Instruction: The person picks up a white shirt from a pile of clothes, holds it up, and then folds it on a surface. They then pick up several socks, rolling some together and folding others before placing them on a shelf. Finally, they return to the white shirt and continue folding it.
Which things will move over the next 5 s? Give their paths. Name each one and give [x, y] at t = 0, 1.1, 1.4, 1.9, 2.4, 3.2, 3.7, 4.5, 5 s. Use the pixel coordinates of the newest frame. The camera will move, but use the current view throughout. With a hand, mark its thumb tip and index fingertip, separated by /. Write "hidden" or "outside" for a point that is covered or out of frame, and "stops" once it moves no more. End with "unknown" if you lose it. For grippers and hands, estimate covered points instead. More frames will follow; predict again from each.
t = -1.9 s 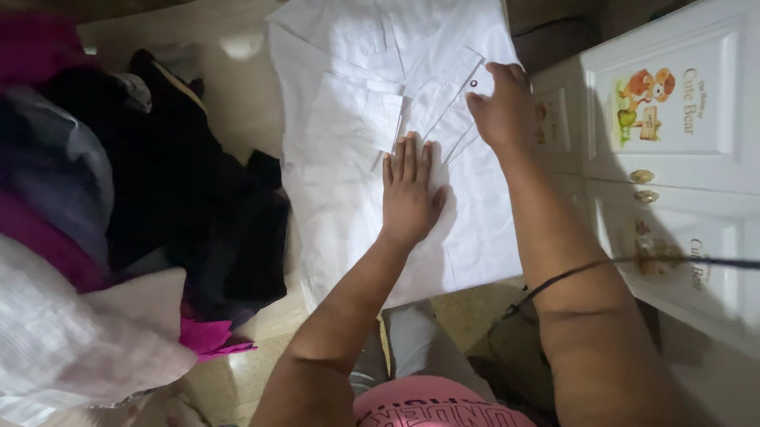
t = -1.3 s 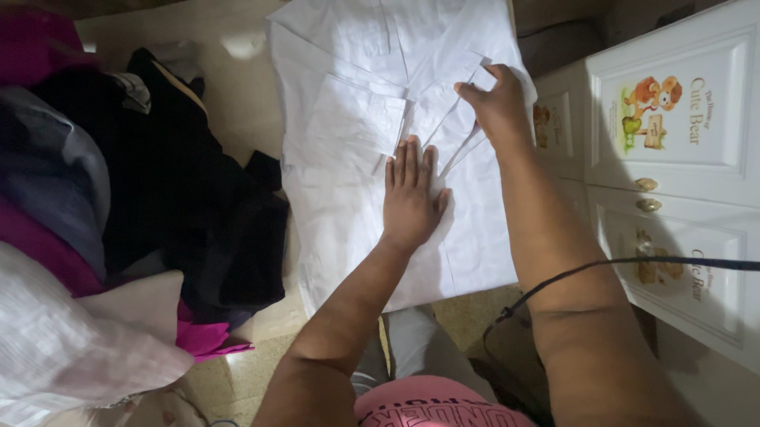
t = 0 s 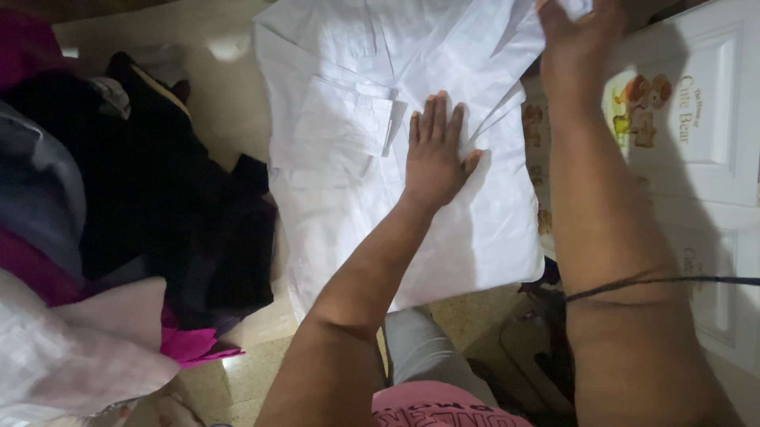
white shirt: [394, 133] [392, 129] [385, 133] [382, 139] [380, 130] [378, 132] [366, 139] stops
left hand: [480, 153]/[459, 103] [429, 140]/[417, 113] [417, 108]/[401, 76] [408, 101]/[403, 73] [444, 124]/[425, 76] [455, 136]/[421, 85] [337, 148]/[307, 112] [321, 154]/[286, 121] [290, 163]/[250, 139]
right hand: [540, 6]/outside [484, 77]/[491, 54] [468, 70]/[473, 50] [476, 62]/[474, 38] [456, 73]/[466, 32] [432, 92]/[449, 40] [349, 149]/[353, 102] [336, 151]/[344, 102] [335, 155]/[344, 109]

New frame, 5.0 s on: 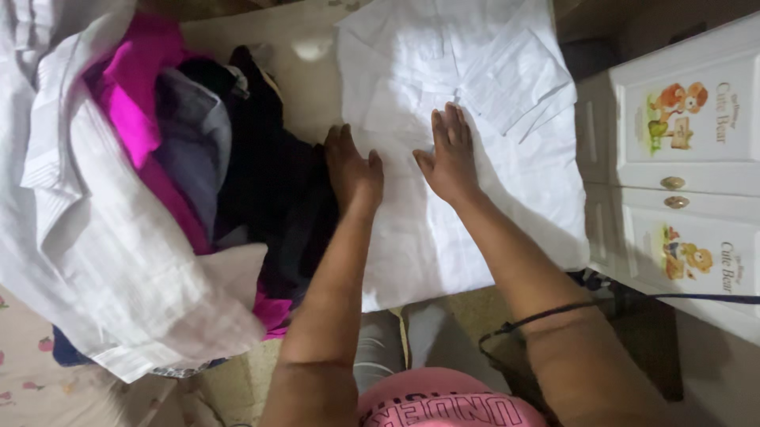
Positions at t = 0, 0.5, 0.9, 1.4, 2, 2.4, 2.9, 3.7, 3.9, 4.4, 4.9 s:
white shirt: [463, 128] [465, 123] [466, 124] [454, 130] [456, 131] [456, 126] [460, 133] [479, 156] [479, 156] [479, 156] [453, 213]
left hand: [374, 153]/[343, 124] [350, 128]/[346, 130] [352, 130]/[345, 122] [351, 135]/[327, 118] [352, 141]/[344, 124] [392, 112]/[376, 69] [388, 117]/[360, 79] [474, 287]/[471, 240] [470, 319]/[477, 276] [435, 334]/[435, 329] [415, 328]/[412, 319]
right hand: [416, 153]/[436, 111] [389, 143]/[401, 101] [396, 107]/[404, 72] [343, 53]/[368, 60] [360, 47]/[362, 37] [402, 124]/[410, 83] [397, 139]/[419, 92] [525, 274]/[554, 261] [529, 290]/[547, 279] [470, 315]/[467, 306] [453, 315]/[452, 315]

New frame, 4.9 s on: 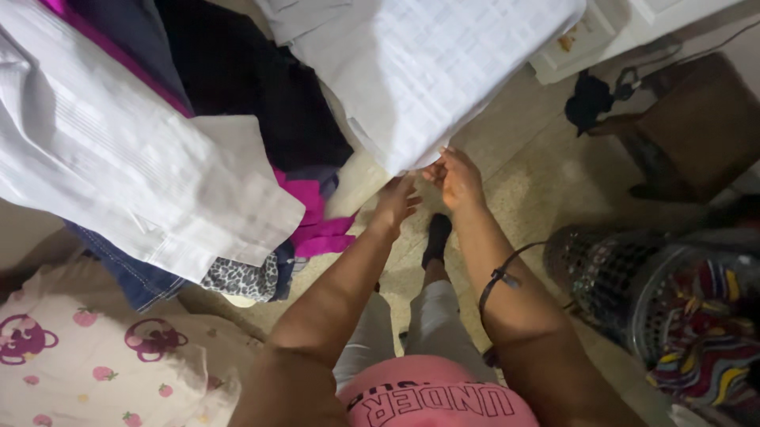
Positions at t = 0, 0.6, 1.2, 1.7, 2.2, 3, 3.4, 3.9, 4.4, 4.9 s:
white shirt: [404, 30] [386, 32] outside outside outside outside outside outside outside outside
left hand: [410, 178]/[408, 178] [408, 167]/[408, 181] [352, 118]/[343, 109] [322, 59]/[291, 46] [316, 24]/[312, 17] outside outside outside outside outside
right hand: [443, 150]/[443, 152] [425, 189]/[444, 140] [422, 150]/[418, 139] [484, 147]/[479, 125] [504, 124]/[497, 105] [578, 48]/[576, 31] [565, 54]/[561, 49] [569, 49]/[561, 49] [559, 68]/[553, 66] [543, 56]/[534, 53]

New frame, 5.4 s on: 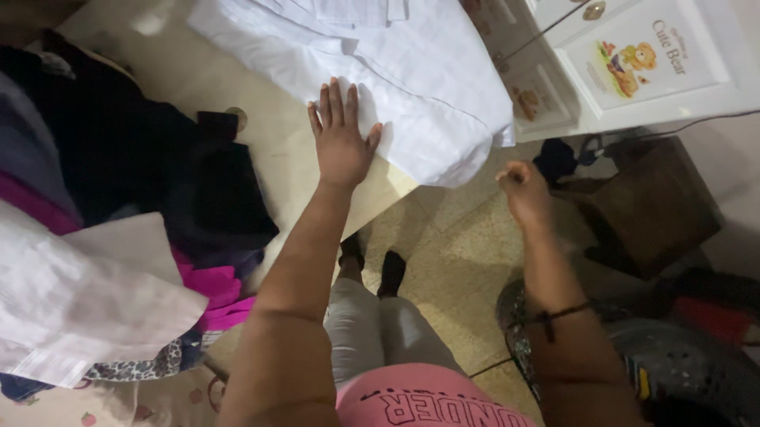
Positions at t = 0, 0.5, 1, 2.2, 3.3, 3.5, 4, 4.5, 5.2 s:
white shirt: [362, 57] [370, 58] [373, 51] [369, 44] [371, 49] [372, 47] [366, 56] [334, 70] [321, 101]
left hand: [379, 127]/[350, 87] [343, 68]/[299, 31] [345, 60]/[299, 22] outside outside outside outside outside [276, 84]/[265, 71]
right hand: [500, 180]/[508, 169] [406, 156]/[424, 114] [385, 144]/[405, 94] [517, 59]/[527, 30] [523, 72]/[525, 66] [526, 62]/[529, 47] [498, 51]/[498, 43] [480, 77]/[489, 71] [406, 167]/[407, 159]

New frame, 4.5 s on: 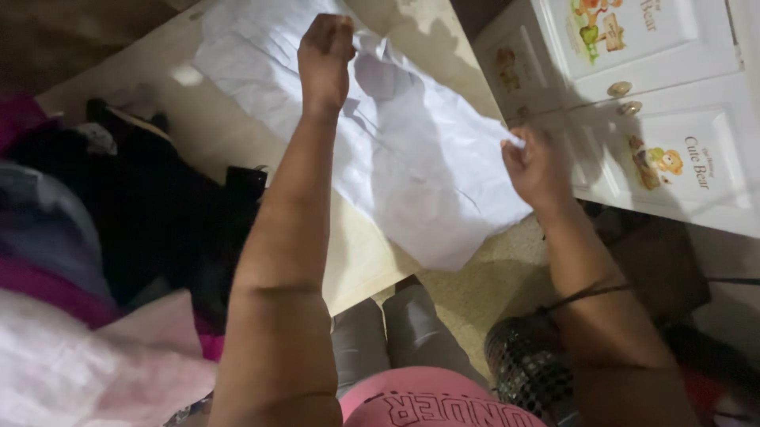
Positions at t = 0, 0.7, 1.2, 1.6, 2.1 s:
white shirt: [362, 125] [346, 149] [350, 131] stops
left hand: [348, 24]/[350, 30] [302, 128]/[293, 115] [273, 55]/[263, 46] [266, 10]/[260, 9] [276, 35]/[235, 6]
right hand: [502, 142]/[511, 136] [424, 218]/[425, 210] [418, 212]/[419, 204] [421, 210]/[422, 203] [428, 213]/[429, 203]

